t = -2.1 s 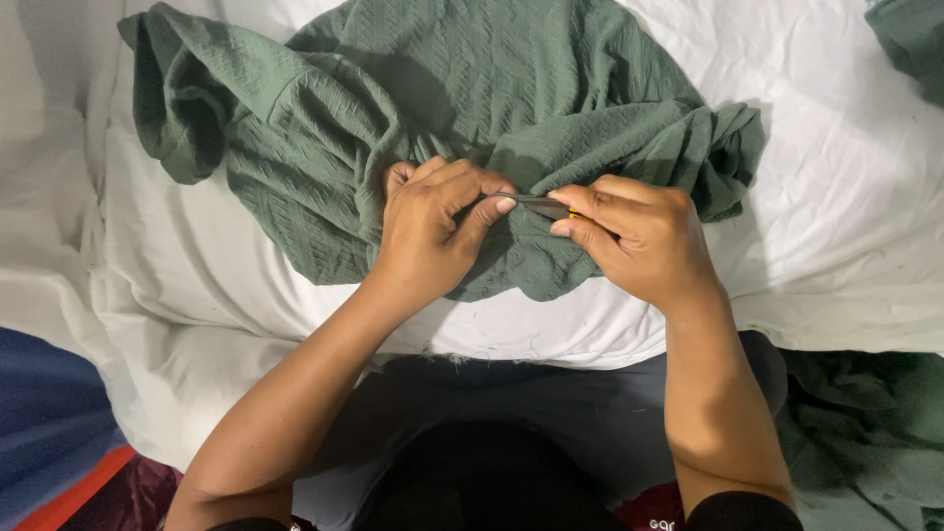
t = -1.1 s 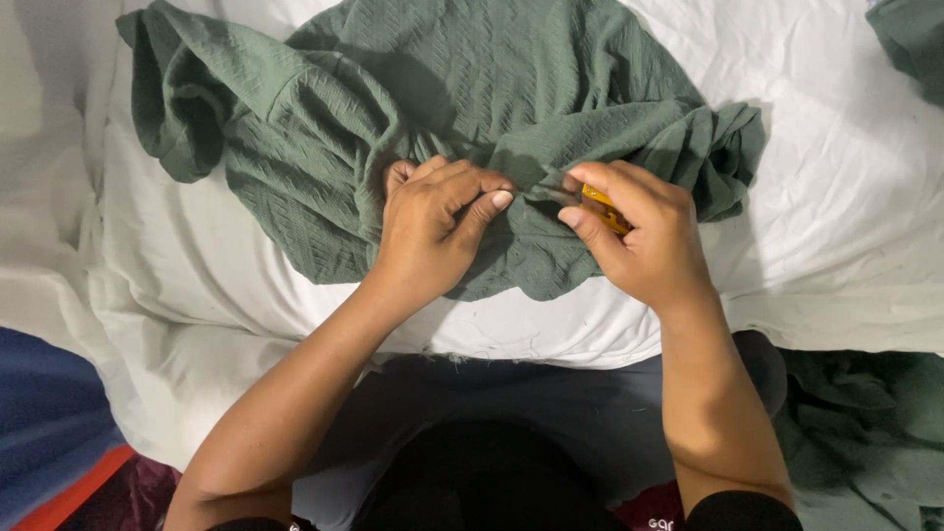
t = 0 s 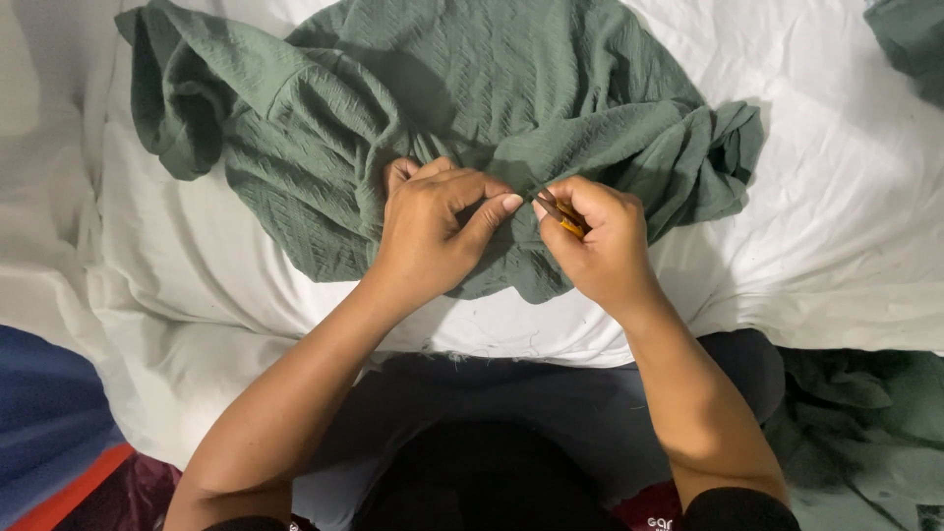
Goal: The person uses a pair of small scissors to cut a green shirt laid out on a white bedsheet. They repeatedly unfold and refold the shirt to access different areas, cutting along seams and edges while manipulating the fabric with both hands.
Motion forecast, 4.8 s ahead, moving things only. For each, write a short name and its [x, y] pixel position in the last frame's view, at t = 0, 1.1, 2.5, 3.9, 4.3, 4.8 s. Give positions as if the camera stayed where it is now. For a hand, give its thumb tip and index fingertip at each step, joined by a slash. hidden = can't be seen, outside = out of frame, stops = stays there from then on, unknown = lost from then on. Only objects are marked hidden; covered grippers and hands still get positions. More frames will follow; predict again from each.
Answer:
small yellow-handled scissors: [565, 220] [585, 212] [555, 225] [558, 210] stops
left hand: [516, 197]/[510, 207] [522, 214]/[511, 205] [521, 220]/[510, 210] [518, 203]/[514, 192] stops
right hand: [547, 207]/[537, 214] [556, 197]/[549, 199] [550, 212]/[543, 208] [556, 217]/[550, 198] stops

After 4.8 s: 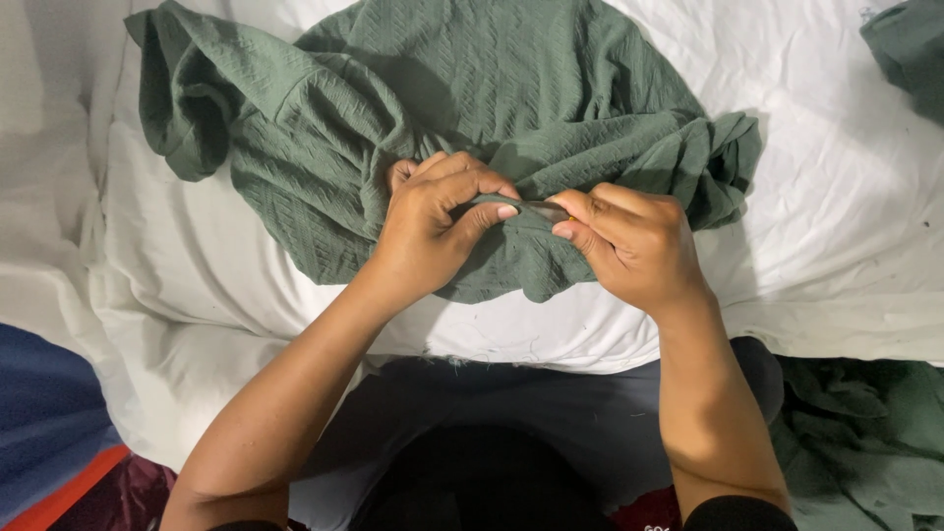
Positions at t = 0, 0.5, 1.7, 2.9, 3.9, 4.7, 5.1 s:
small yellow-handled scissors: [562, 215] [556, 214] [567, 228] [599, 205] [561, 228] [562, 220] [538, 223]
left hand: [521, 208]/[519, 194] [519, 209]/[519, 195] [527, 227]/[523, 177] [473, 212]/[473, 195] [498, 216]/[508, 215] [503, 226]/[506, 211] [494, 208]/[497, 196]
right hand: [560, 219]/[554, 201] [554, 219]/[549, 200] [529, 225]/[543, 205] [572, 209]/[587, 221] [536, 214]/[534, 219] [536, 215]/[527, 198] [527, 235]/[540, 197]

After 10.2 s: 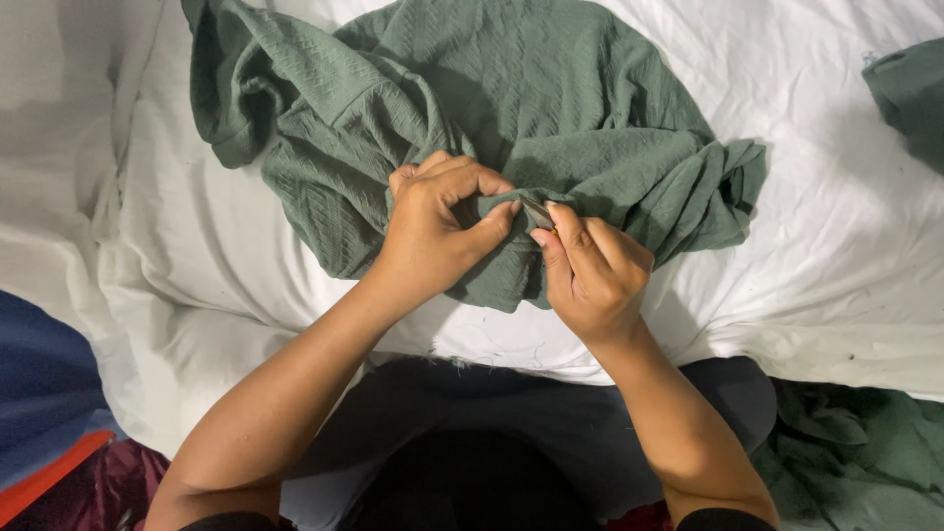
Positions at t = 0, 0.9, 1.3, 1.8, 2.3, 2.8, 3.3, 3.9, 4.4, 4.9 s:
green textured shirt: [481, 143] [481, 144] [481, 144] [484, 144] [512, 150] [523, 148] [525, 148] [518, 151] [509, 151] [517, 147]
small yellow-handled scissors: [544, 220] [543, 220] [545, 220] [627, 215] [675, 200] [686, 198] [696, 193] [625, 216] [631, 223] [780, 160]
left hand: [517, 208]/[512, 199] [518, 208]/[512, 198] [517, 208]/[514, 199] [495, 182]/[506, 190] [487, 241]/[486, 159] [484, 213]/[454, 148] [467, 250]/[478, 180] [410, 210]/[445, 157] [357, 103]/[325, 145] [323, 52]/outside
right hand: [539, 229]/[551, 206] [537, 231]/[551, 205] [540, 228]/[552, 205] [575, 217]/[586, 196] [634, 183]/[635, 183] [650, 177]/[648, 184] [659, 175]/[650, 174] [603, 213]/[609, 205] [603, 239]/[604, 222] [740, 145]/[738, 136]

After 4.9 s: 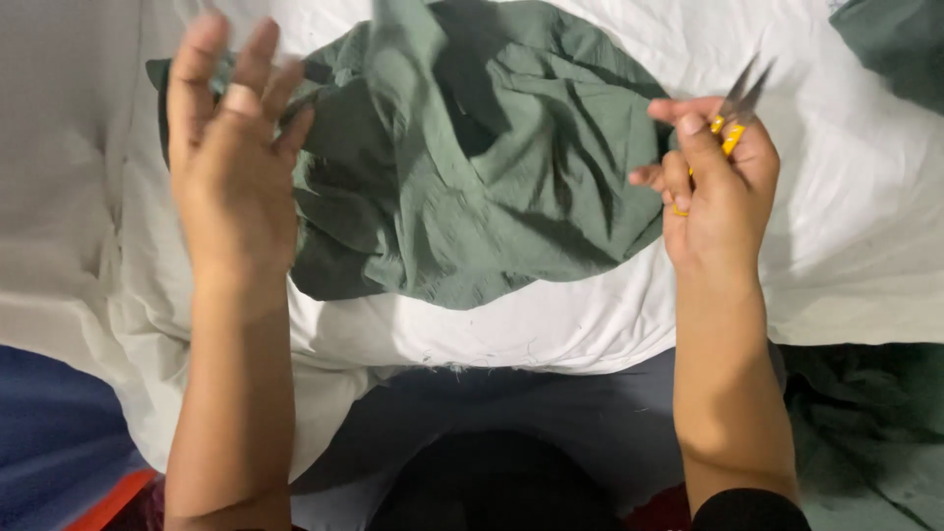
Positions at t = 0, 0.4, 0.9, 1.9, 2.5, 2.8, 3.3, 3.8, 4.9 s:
green textured shirt: [457, 155] [459, 156] [457, 155] [443, 124] [441, 128] [433, 126] [442, 129] [430, 165] [460, 183]
small yellow-handled scissors: [727, 127] [615, 183] [653, 168] [730, 146] [679, 156] [629, 165] [764, 132] [555, 203] [629, 188]
left hand: [256, 98]/[221, 29] [365, 196]/[362, 160] [376, 200]/[349, 163] [262, 122]/[255, 122] [145, 114]/[139, 108] [299, 160]/[290, 136] [420, 195]/[432, 184] [345, 166]/[273, 93] [369, 134]/[347, 104]
right hand: [685, 118]/[683, 109] [604, 189]/[611, 168] [634, 169]/[646, 173] [688, 151]/[690, 134] [636, 173]/[657, 141] [609, 183]/[625, 153] [719, 130]/[733, 127] [530, 246]/[549, 141] [565, 201]/[600, 143]

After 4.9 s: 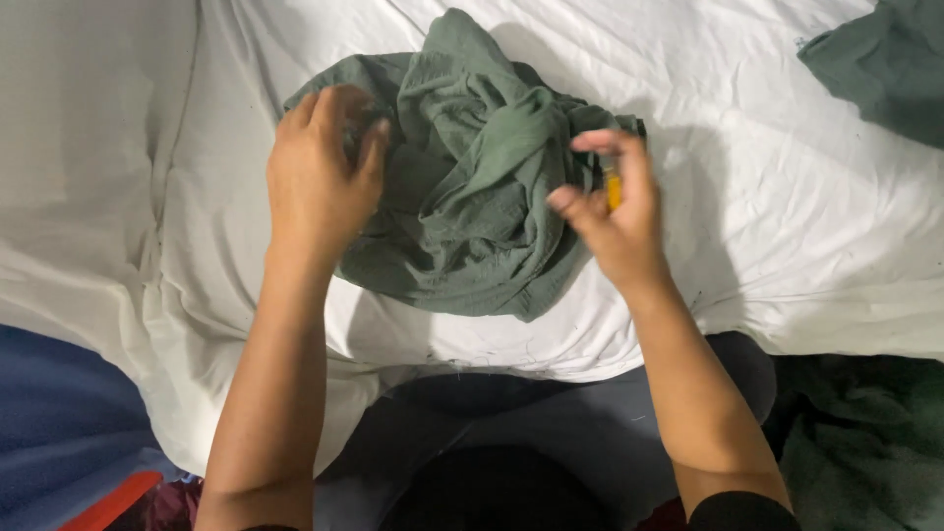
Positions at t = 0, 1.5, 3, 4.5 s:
green textured shirt: [465, 177] [498, 147] [507, 137] [522, 143]
small yellow-handled scissors: [612, 183] [607, 59] [551, 155] [647, 224]
left hand: [388, 132]/[370, 108] [387, 78]/[383, 87] [426, 151]/[427, 151] [445, 236]/[427, 196]
right hand: [556, 193]/[586, 145] [542, 73]/[573, 26] [524, 159]/[542, 135] [591, 235]/[627, 211]

